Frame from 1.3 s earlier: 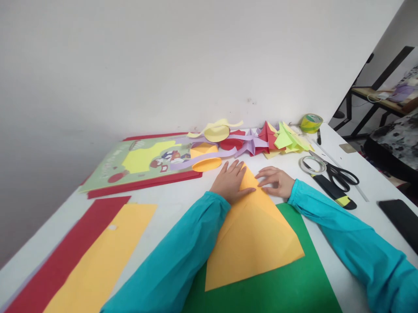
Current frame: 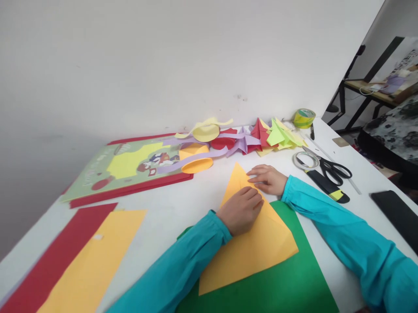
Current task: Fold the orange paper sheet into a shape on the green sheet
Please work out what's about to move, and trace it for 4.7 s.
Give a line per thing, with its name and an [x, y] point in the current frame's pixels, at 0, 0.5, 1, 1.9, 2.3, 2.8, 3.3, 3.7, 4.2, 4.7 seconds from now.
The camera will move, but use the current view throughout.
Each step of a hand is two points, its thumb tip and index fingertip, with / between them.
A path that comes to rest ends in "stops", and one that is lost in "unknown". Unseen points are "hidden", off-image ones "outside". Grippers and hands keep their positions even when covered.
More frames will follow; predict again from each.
left hand: [261, 205]/[259, 207] [262, 210]/[267, 207] [274, 223]/[276, 219] [292, 260]/[294, 242] [299, 286]/[299, 266] [296, 289]/[297, 275] [243, 204]/[247, 189] [251, 228]/[248, 200] [268, 273]/[266, 223] [278, 312]/[278, 243]

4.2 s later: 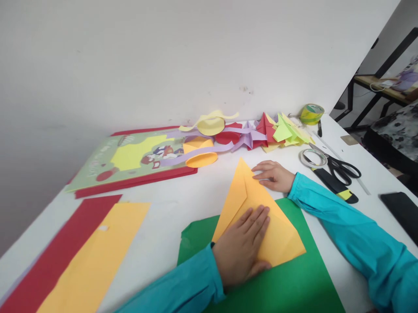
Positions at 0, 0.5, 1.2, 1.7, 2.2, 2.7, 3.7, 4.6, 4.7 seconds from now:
folded orange paper sheet: [251, 232] [251, 230] [251, 232] [256, 234] stops
left hand: [273, 270]/[271, 220] [283, 310]/[283, 241] [284, 287]/[295, 259] [291, 290]/[299, 263] [270, 243]/[256, 202] [265, 237]/[254, 203] [261, 231]/[254, 204] [259, 223]/[253, 198] [260, 224]/[254, 198]
right hand: [259, 182]/[251, 180] [259, 182]/[252, 181] [259, 182]/[252, 181] [256, 187]/[250, 177] stops

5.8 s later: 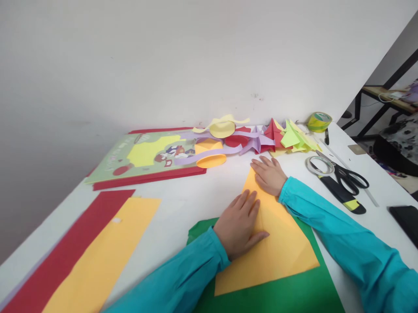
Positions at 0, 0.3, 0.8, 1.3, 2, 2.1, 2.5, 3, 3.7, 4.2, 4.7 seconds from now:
left hand: [268, 234]/[259, 203] [267, 233]/[259, 203] [272, 244]/[263, 212] [264, 206]/[254, 198] [260, 217]/[255, 213] [262, 221]/[256, 215] [259, 232]/[258, 222] [242, 201]/[246, 202] [232, 206]/[246, 200] [224, 228]/[235, 229] [220, 251]/[219, 266]

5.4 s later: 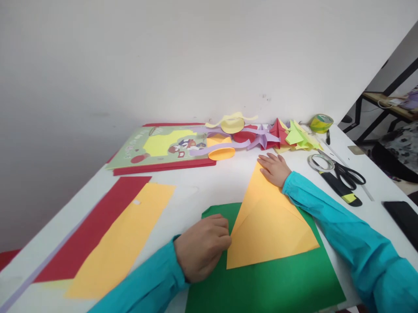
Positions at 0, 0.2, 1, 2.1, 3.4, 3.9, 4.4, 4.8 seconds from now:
folded orange paper sheet: [269, 223] [270, 223] [273, 229] [274, 232] [271, 232] stops
left hand: [224, 249]/[219, 261] [237, 219]/[242, 228] [275, 196]/[272, 185] [276, 198]/[270, 191] [273, 198]/[270, 189] [273, 198]/[271, 187] [269, 185]/[271, 185] [266, 187]/[272, 182]

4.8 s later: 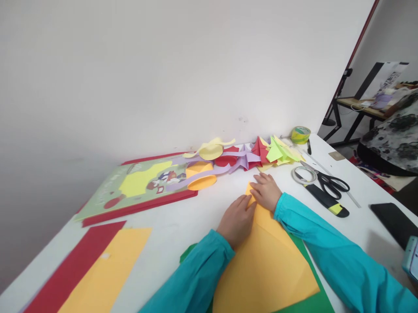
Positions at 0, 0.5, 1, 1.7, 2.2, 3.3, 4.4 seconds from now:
left hand: [251, 211]/[258, 203] [251, 211]/[258, 203] [249, 206]/[256, 204] [250, 200]/[255, 201] [252, 216]/[256, 215] [247, 238]/[259, 233] [255, 200]/[252, 191]

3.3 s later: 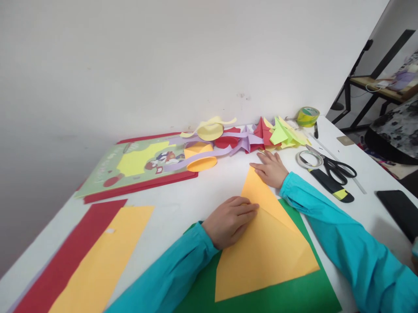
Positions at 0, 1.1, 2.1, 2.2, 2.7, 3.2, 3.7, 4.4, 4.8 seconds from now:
folded orange paper sheet: [264, 244] [264, 245] [265, 246] [265, 244] [265, 244] [266, 245] [271, 241] stops
left hand: [249, 219]/[260, 215] [256, 183]/[254, 174] [256, 188]/[256, 182] [254, 189]/[255, 184] [248, 186]/[251, 176] [254, 183]/[254, 171] [242, 183]/[251, 179] [242, 186]/[251, 181] [240, 191]/[250, 185]

